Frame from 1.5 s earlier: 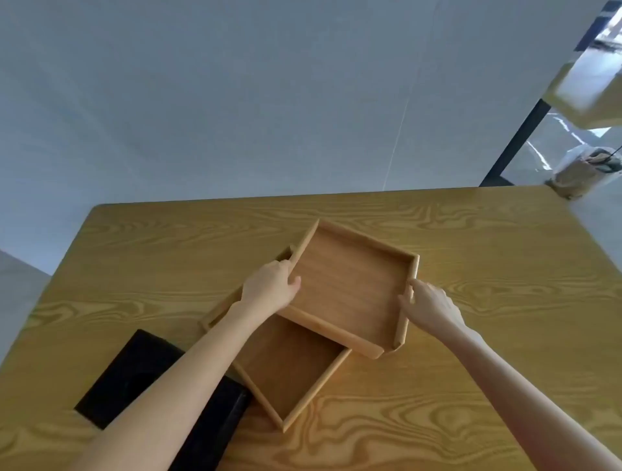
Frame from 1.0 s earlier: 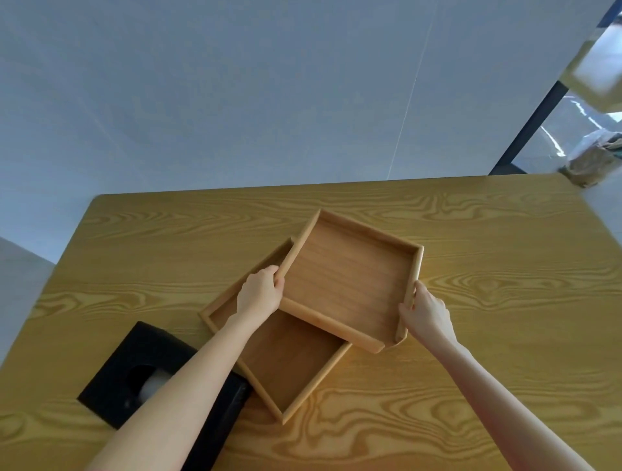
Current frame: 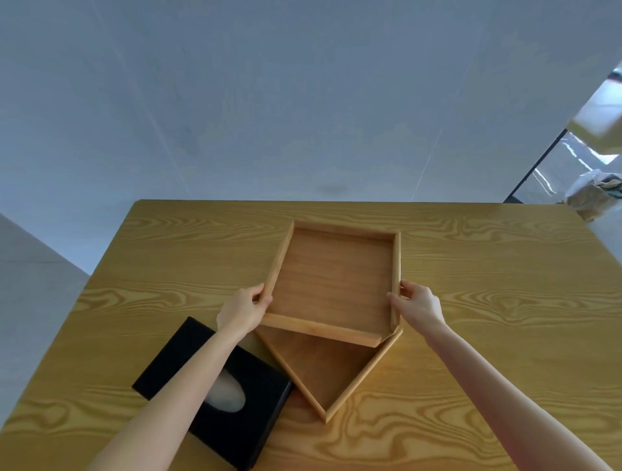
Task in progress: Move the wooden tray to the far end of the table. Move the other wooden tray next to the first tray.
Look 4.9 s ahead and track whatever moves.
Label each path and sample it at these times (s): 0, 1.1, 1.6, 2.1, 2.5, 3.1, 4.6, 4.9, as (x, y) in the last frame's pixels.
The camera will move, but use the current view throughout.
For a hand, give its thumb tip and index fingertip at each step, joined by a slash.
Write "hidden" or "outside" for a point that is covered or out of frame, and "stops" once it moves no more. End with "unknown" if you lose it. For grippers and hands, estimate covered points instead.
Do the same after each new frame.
square wooden tray: (333, 283) (247, 234) (253, 238) (265, 237) (272, 234) stops
square wooden tray: (324, 348) (324, 348) (324, 348) (324, 348) (324, 348) (324, 348) (356, 330) (364, 329)
left hand: (269, 291)/(261, 279) (189, 253)/(182, 249) (197, 254)/(190, 250) (212, 252)/(204, 247) (221, 247)/(214, 241) (229, 254)/(219, 237) (301, 309)/(298, 297) (311, 319)/(304, 306)
right hand: (391, 290)/(392, 281) (286, 230)/(298, 221) (291, 237)/(301, 227) (303, 238)/(311, 229) (311, 234)/(318, 228) (312, 250)/(318, 238) (393, 275)/(381, 263) (402, 321)/(413, 291)

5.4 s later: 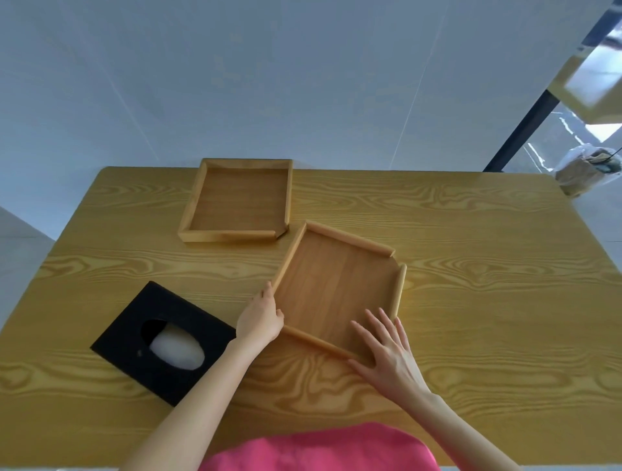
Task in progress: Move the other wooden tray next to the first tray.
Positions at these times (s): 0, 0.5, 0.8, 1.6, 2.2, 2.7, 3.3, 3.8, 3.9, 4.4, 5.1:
square wooden tray: (337, 289) (344, 268) (344, 255) (341, 210) (339, 201) stops
left hand: (281, 305)/(267, 274) (310, 312)/(310, 285) (313, 294)/(317, 276) (320, 243)/(321, 230) (320, 234)/(321, 222) (320, 235)/(320, 223) (314, 240)/(316, 219) (313, 245)/(313, 218) (313, 246)/(313, 219) (302, 252)/(297, 227) (212, 289)/(205, 261)
right hand: (347, 357)/(356, 323) (371, 329)/(369, 316) (374, 294)/(370, 301) (371, 249)/(365, 241) (368, 235)/(363, 228) (368, 235)/(362, 227) (367, 235)/(361, 226) (368, 236)/(361, 221) (369, 237)/(362, 219) (346, 247)/(343, 223) (260, 302)/(263, 276)

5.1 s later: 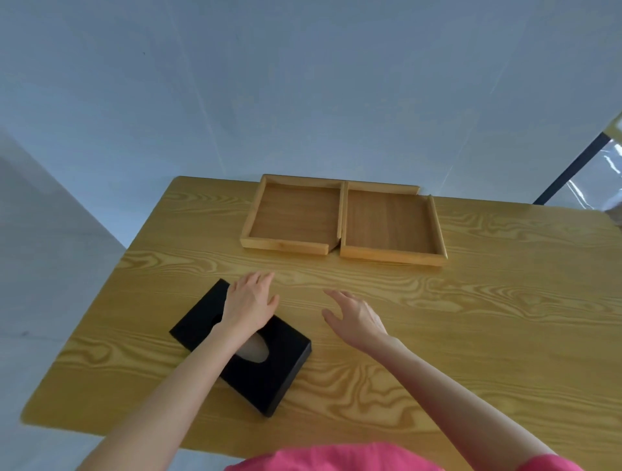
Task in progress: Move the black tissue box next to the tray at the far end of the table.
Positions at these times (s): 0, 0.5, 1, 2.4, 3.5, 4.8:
black tissue box: (242, 343) (238, 342) (246, 328) (237, 293) (193, 199) (196, 186)
left hand: (279, 290)/(272, 265) (244, 311)/(230, 274) (226, 301)/(221, 270) (196, 300)/(195, 292) (160, 199)/(162, 200) (184, 210)/(170, 182)
right hand: (323, 307)/(324, 284) (263, 341)/(280, 327) (267, 322)/(280, 310) (267, 302)/(283, 289) (214, 207)/(229, 204) (210, 205)/(217, 175)

